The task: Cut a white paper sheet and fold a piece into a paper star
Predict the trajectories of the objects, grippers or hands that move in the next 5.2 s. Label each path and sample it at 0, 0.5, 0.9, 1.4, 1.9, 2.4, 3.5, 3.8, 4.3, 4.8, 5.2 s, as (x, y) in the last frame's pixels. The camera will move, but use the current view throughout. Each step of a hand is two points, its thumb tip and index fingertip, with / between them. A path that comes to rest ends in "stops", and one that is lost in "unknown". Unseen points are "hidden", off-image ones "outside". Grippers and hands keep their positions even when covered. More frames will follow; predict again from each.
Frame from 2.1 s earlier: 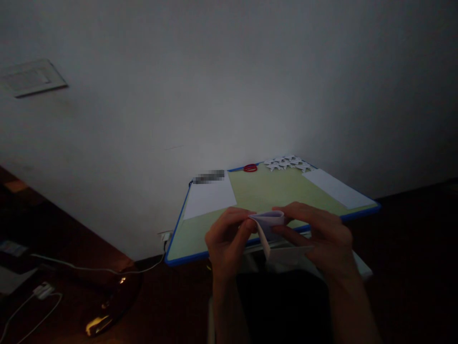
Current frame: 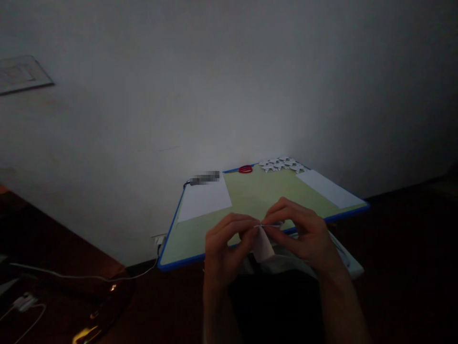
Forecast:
folded white paper: (264, 243) (266, 249) (263, 247) (266, 247) (264, 249) (262, 238) (250, 232) (235, 225) (228, 227) (227, 222) (245, 199)
left hand: (256, 230)/(261, 229) (253, 229)/(257, 232) (250, 230)/(253, 231) (256, 231)/(260, 233) (254, 230)/(257, 232) (243, 225)/(244, 224) (227, 209)/(227, 210) (218, 207)/(225, 206) (227, 214)/(227, 213) (230, 216)/(226, 209) (236, 210)/(204, 189)
right hand: (264, 229)/(264, 229) (267, 227)/(268, 226) (267, 225)/(267, 222) (269, 230)/(267, 209) (269, 225)/(267, 225) (262, 228)/(261, 224) (247, 228)/(240, 204) (246, 227)/(235, 206) (250, 240)/(225, 223) (248, 236)/(228, 221) (262, 213)/(248, 199)

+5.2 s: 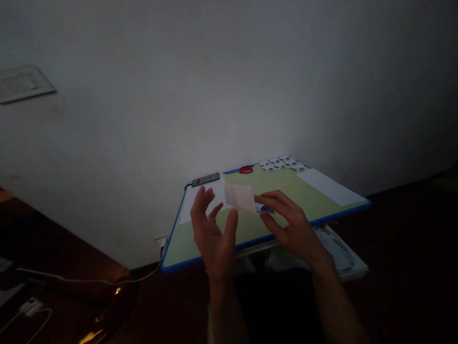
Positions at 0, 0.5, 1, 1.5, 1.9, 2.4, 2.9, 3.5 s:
folded white paper: (245, 200) (252, 213) (257, 222) (262, 240) (264, 238) (267, 233) (269, 237) (271, 241)
left hand: (237, 210)/(204, 190) (260, 220)/(263, 208) (215, 220)/(234, 207) (264, 240)/(262, 222) (258, 231)/(258, 215) (265, 232)/(260, 216) (265, 229)/(265, 226) (262, 224)/(265, 223)
right hand: (263, 213)/(249, 199) (264, 219)/(253, 212) (273, 216)/(263, 207) (272, 229)/(265, 215) (276, 224)/(266, 213) (275, 220)/(270, 214) (275, 221)/(271, 217) (276, 218)/(274, 218)

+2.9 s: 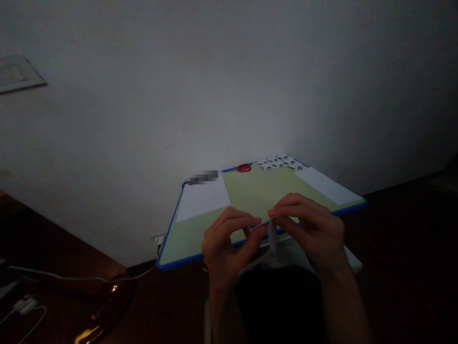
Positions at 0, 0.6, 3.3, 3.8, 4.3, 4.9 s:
folded white paper: (267, 236) (268, 240) (240, 231) (255, 210) (263, 212) (267, 210)
right hand: (272, 220)/(269, 216) (274, 217)/(272, 217) (255, 203)/(248, 202) (275, 192)/(271, 190) (277, 210)/(280, 205) (261, 215)/(257, 211)

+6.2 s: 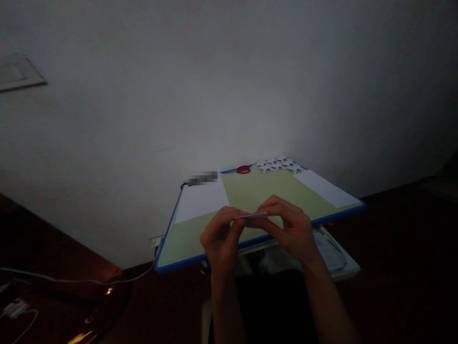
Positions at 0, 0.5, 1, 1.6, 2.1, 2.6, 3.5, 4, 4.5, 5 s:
folded white paper: (251, 216) (236, 218) (236, 218) (248, 221) (251, 222) (240, 214) (239, 200) (237, 202) (237, 206) (242, 205)
left hand: (245, 219)/(246, 220) (216, 209)/(225, 217) (216, 210)/(227, 223) (233, 208)/(239, 213) (240, 203)/(243, 211) (226, 204)/(231, 206) (231, 203)/(229, 202) (231, 204)/(227, 203) (228, 208)/(237, 194) (232, 214)/(241, 198)
right hand: (254, 219)/(256, 221) (239, 218)/(239, 223) (241, 217)/(241, 226) (255, 207)/(253, 220) (256, 205)/(252, 215) (244, 213)/(241, 209) (249, 207)/(254, 203) (248, 209)/(251, 211) (243, 217)/(236, 210) (239, 233)/(237, 202)

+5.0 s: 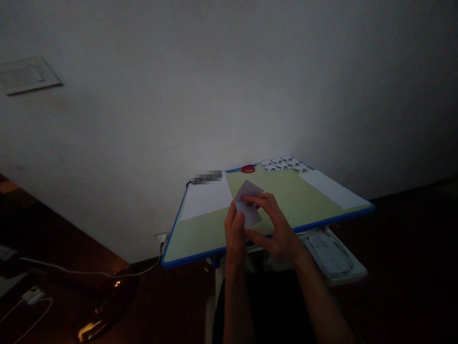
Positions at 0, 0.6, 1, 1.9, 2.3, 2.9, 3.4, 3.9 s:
folded white paper: (248, 203) (252, 206) (239, 209) (255, 221) (250, 232) (252, 227) (246, 223) (241, 220)
left hand: (238, 212)/(247, 196) (248, 212)/(255, 193) (224, 206)/(239, 195) (242, 218)/(248, 220) (236, 216)/(248, 218) (260, 240)/(268, 203) (243, 223)/(260, 206) (241, 220)/(259, 203)
right hand: (244, 231)/(244, 200) (250, 232)/(254, 207) (247, 223)/(250, 216) (262, 213)/(254, 201) (258, 242)/(258, 228) (249, 236)/(247, 232) (245, 240)/(244, 241) (244, 224)/(244, 217)

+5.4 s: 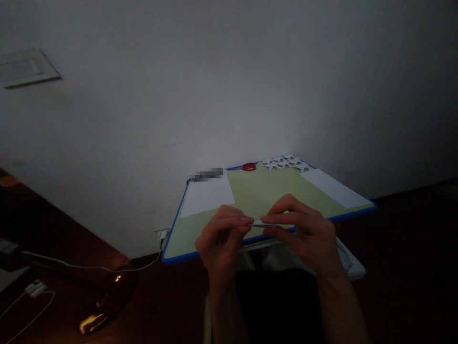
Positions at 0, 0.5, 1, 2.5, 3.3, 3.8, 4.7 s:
folded white paper: (258, 225) (259, 223) (260, 222) (241, 232) (251, 207) (257, 215) (262, 224)
left hand: (249, 223)/(249, 225) (257, 226)/(258, 224) (260, 220)/(260, 225) (230, 214)/(230, 221) (235, 210)/(228, 201) (249, 217)/(251, 215) (260, 223)/(262, 226)
right hand: (263, 229)/(260, 221) (264, 226)/(255, 219) (265, 221)/(262, 222) (266, 228)/(265, 232) (265, 207)/(260, 202) (265, 218)/(265, 214) (266, 222)/(266, 225)

